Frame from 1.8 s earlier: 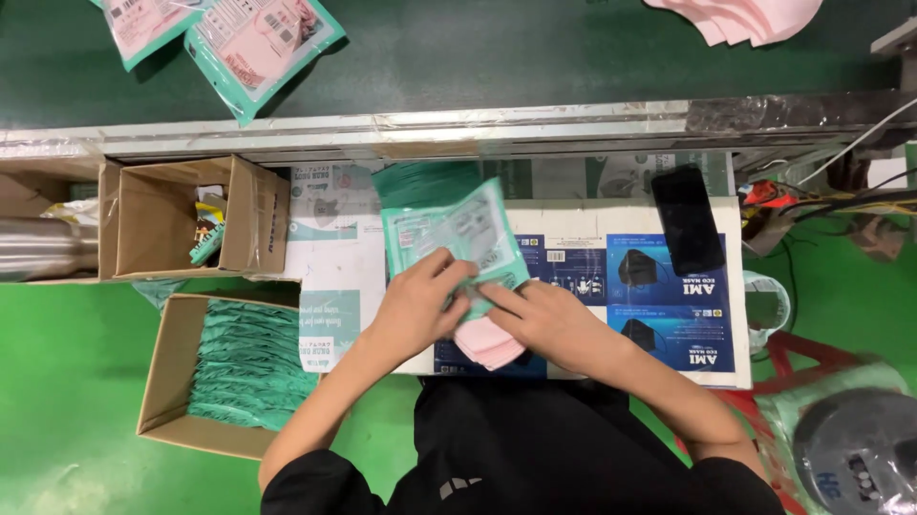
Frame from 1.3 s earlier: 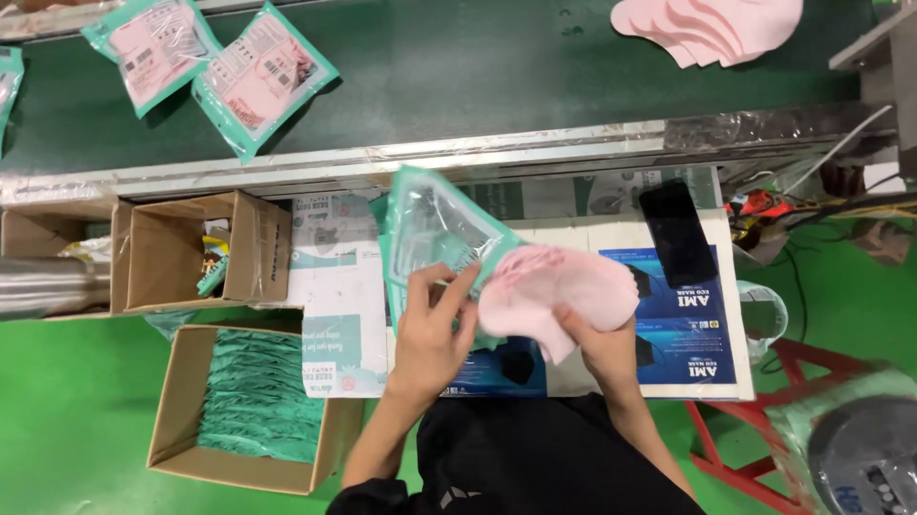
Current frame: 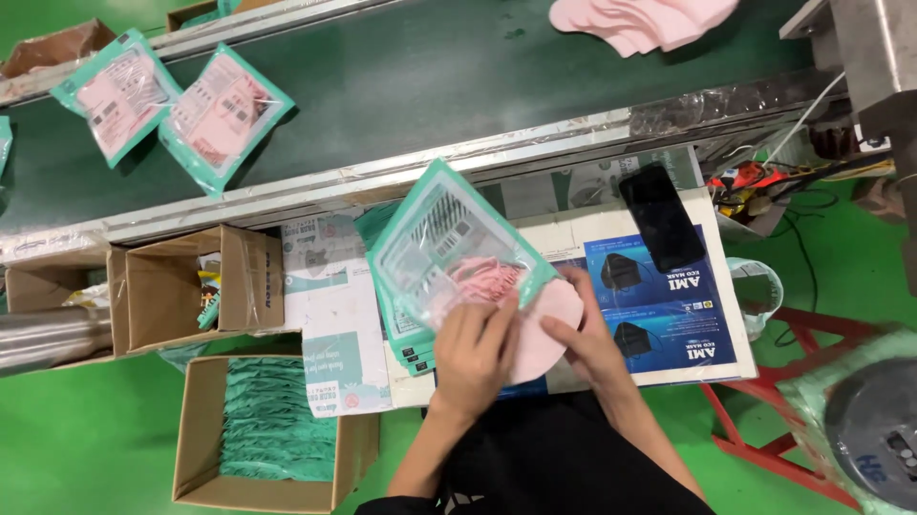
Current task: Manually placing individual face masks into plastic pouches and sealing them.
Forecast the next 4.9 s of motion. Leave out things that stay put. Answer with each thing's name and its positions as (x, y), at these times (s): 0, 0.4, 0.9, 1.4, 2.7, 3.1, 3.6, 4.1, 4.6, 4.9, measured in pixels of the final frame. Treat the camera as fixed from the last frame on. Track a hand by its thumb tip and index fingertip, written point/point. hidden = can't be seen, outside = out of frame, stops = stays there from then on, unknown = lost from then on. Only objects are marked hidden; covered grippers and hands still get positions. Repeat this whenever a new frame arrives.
stack of pink face masks: (519, 315) (502, 308) (512, 301) (536, 371) hidden hidden hidden (549, 345) (519, 352) (562, 344)
green plastic pouch: (456, 250) (481, 274) (522, 307) (537, 363) (540, 332) (547, 315) (562, 315) (555, 335) (524, 340) (564, 334)
left hand: (512, 317)/(511, 291) (525, 331)/(523, 301) (518, 335)/(516, 315) (514, 335)/(512, 323) (511, 331)/(515, 324) (505, 325)/(509, 314) (495, 325)/(498, 318) (470, 333)/(472, 324) (440, 328)/(427, 322) (486, 350)/(467, 310)
right hand: (543, 318)/(549, 276) (528, 313)/(531, 278) (522, 327)/(517, 308) (548, 349)/(546, 329) (541, 322)/(535, 307) (547, 311)/(539, 297) (552, 308)/(548, 293) (561, 301)/(556, 289) (566, 312)/(569, 299) (611, 306)/(614, 304)

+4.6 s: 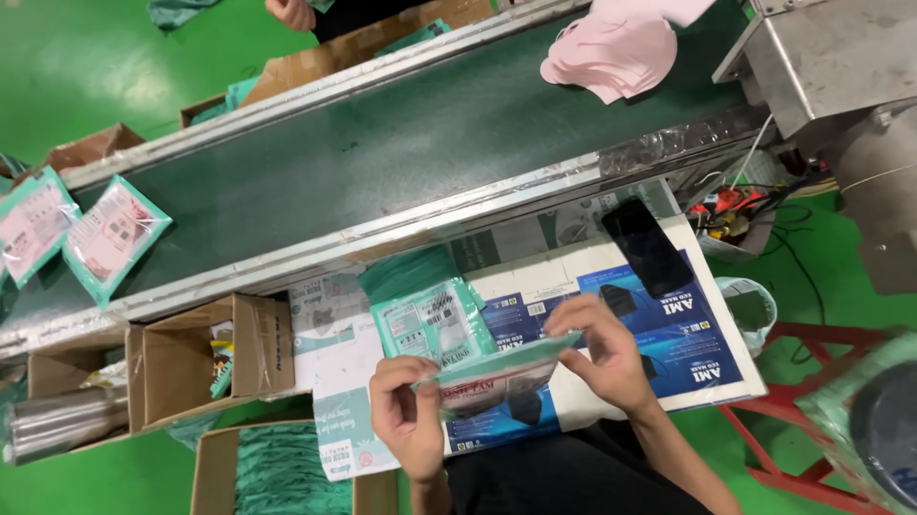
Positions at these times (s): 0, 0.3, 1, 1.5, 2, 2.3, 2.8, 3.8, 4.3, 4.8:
stack of pink face masks: (494, 386) (521, 373) (244, 167) (244, 167) (244, 167) (244, 167) hidden hidden hidden hidden
green plastic pouch: (496, 375) (519, 363) (243, 173) (243, 173) (243, 173) (243, 173) hidden hidden hidden hidden
stack of pink face masks: (612, 54) (612, 54) (612, 54) (415, 112) (456, 287) (508, 307) (543, 312) (569, 299) (489, 431) (558, 422)
green plastic pouch: (430, 329) (430, 329) (430, 329) (430, 329) (430, 329) (430, 329) (430, 329) (409, 346) (388, 369) (369, 376)
left hand: (439, 378)/(426, 373) (486, 394)/(464, 357) (465, 307)/(457, 286) (488, 353)/(490, 334) (464, 311)/(462, 292) (519, 326)/(498, 292) (560, 343)/(527, 283) (449, 406)/(452, 372) (458, 391)/(458, 367) (438, 378)/(446, 344)
right hand: (558, 348)/(558, 335) (597, 337)/(600, 335) (520, 307)/(523, 283) (427, 145)/(412, 116) (501, 308)/(534, 254) (540, 318)/(581, 249) (554, 331)/(570, 288) (581, 314)/(591, 294) (532, 426)/(496, 409) (565, 417)/(552, 376)

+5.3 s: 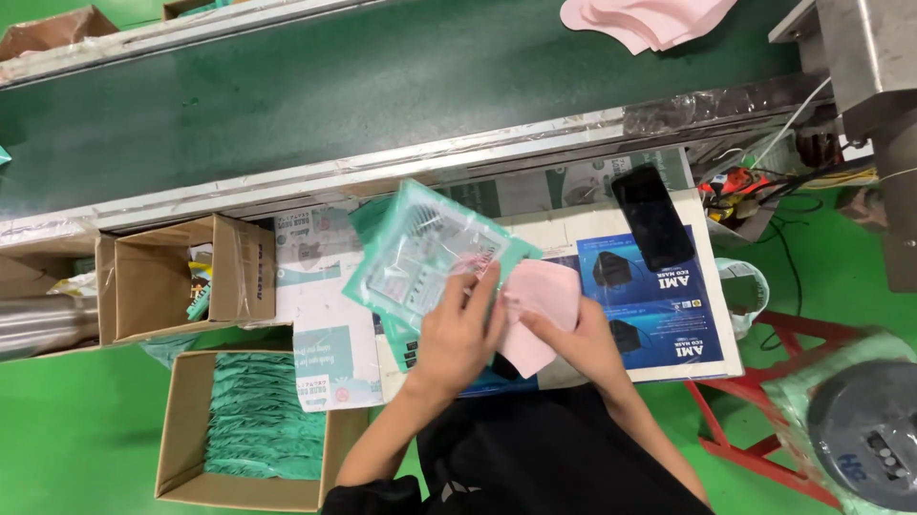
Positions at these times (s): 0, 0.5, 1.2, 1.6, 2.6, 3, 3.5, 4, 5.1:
stack of pink face masks: (527, 308) (508, 299) (484, 285) (522, 329) hidden hidden hidden (491, 311) (200, 98)
green plastic pouch: (433, 265) (451, 261) (504, 297) (530, 322) (541, 318) (532, 311) (532, 303) (494, 302) (199, 103)
left hand: (498, 300)/(494, 266) (499, 308)/(498, 285) (509, 327)/(504, 299) (504, 323)/(503, 309) (503, 320)/(512, 307) (492, 319)/(497, 313) (480, 318)/(484, 311) (426, 298)/(418, 291) (444, 283)/(441, 265)
right hand: (535, 307)/(538, 289) (525, 300)/(535, 267) (521, 315)/(516, 293) (538, 322)/(533, 305) (535, 321)/(528, 306) (537, 315)/(524, 302) (549, 301)/(544, 288) (566, 289)/(565, 278) (564, 227)/(557, 233)

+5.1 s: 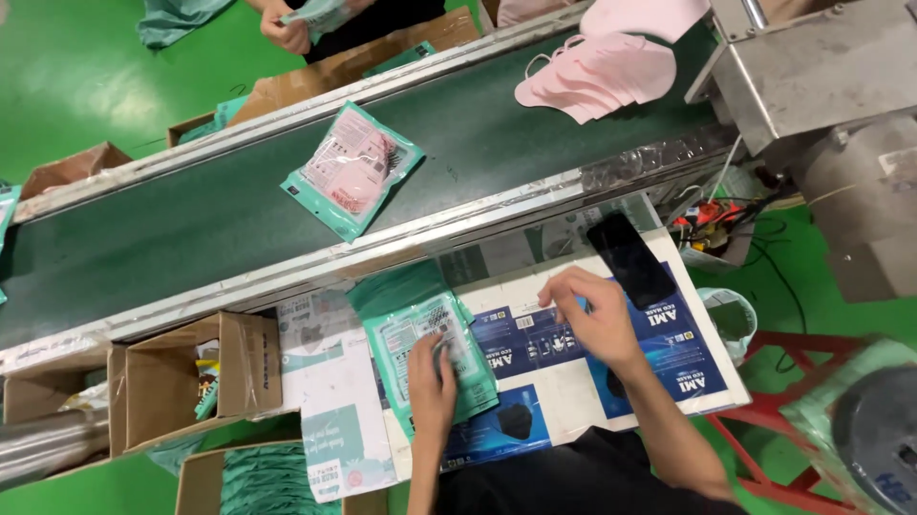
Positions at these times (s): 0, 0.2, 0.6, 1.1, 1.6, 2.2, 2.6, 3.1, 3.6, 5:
stack of pink face masks: (599, 76) (599, 76) (599, 76) (482, 102) (429, 301) (543, 335) (541, 340) (546, 326) (547, 324) (561, 335)
green plastic pouch: (427, 358) (427, 358) (427, 358) (427, 358) (427, 358) (427, 358) (427, 358) (427, 358) (416, 364) (446, 343)
left hand: (448, 354)/(443, 336) (434, 364)/(423, 346) (432, 364)/(422, 347) (433, 360)/(410, 340) (428, 316)/(417, 286) (546, 354)/(538, 308) (552, 354)/(518, 297) (549, 360)/(532, 333) (444, 408)/(440, 376) (482, 355)/(479, 322)
right hand: (549, 289)/(544, 295) (496, 212)/(497, 183) (487, 152)/(489, 96) (472, 130)/(464, 95) (492, 329)/(514, 271) (555, 351)/(569, 290) (554, 361)/(553, 312) (557, 346)/(558, 320) (565, 343)/(573, 310) (562, 348)/(567, 323)

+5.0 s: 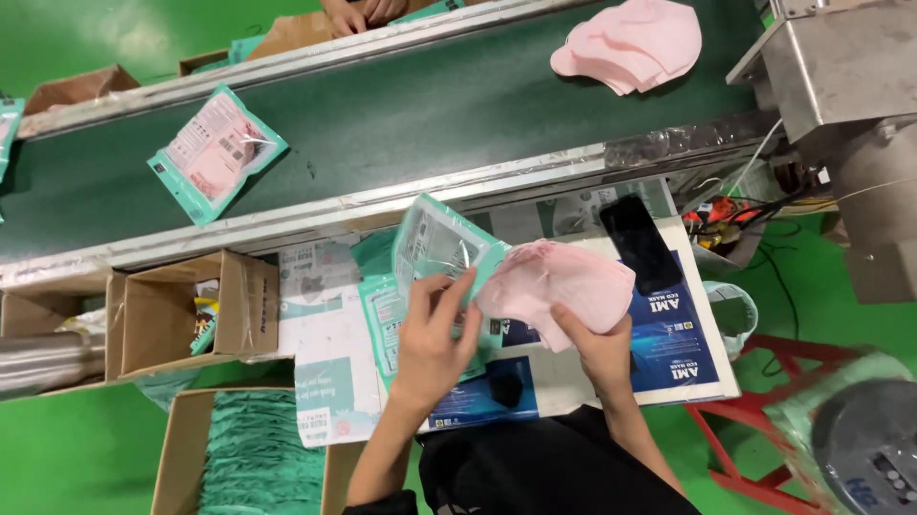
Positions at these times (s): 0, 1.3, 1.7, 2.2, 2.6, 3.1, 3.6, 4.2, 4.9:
stack of pink face masks: (556, 290) (500, 313) (487, 285) (468, 280) (521, 373) hidden hidden hidden (499, 333)
green plastic pouch: (444, 260) (465, 264) (501, 274) (485, 282) (525, 364) (526, 329) (522, 330) (513, 319) (508, 327)
left hand: (473, 307)/(474, 272) (507, 328)/(518, 302) (525, 347)/(539, 319) (517, 333)/(523, 309) (499, 339)/(500, 306) (507, 339)/(507, 322) (504, 338)/(507, 330) (496, 336)/(502, 326) (474, 333)/(476, 322)
right hand: (552, 313)/(560, 289) (523, 327)/(516, 282) (529, 296)/(535, 289) (509, 310)/(513, 289) (531, 353)/(522, 335) (543, 332)/(533, 316) (530, 337)/(526, 321) (531, 319)/(528, 309) (546, 318)/(541, 306)

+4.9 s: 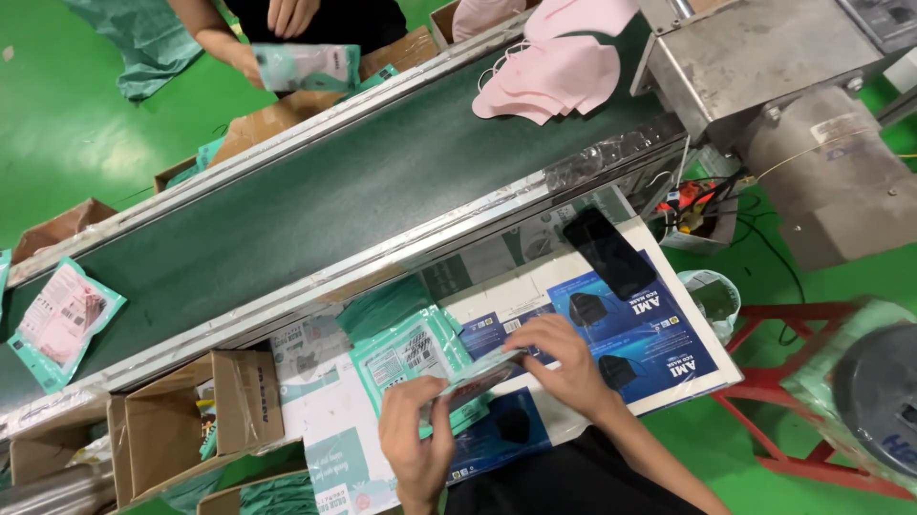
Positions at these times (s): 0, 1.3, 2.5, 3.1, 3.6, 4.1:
stack of pink face masks: (480, 383) (422, 273) (218, 251) stops
green plastic pouch: (477, 381) (416, 264) (218, 255) stops
stack of pink face masks: (550, 77) (550, 77) (367, 322) (471, 360) (497, 342) (509, 340)
left hand: (445, 394)/(441, 385) (423, 320)/(396, 298) (384, 348)/(373, 320) (480, 360)/(455, 323) (506, 365)/(471, 316) (513, 359)/(477, 310)
right hand: (517, 360)/(509, 350) (539, 339)/(539, 294) (423, 402)/(394, 374) (519, 358)/(516, 304) (517, 364)/(511, 316) (525, 359)/(524, 333)

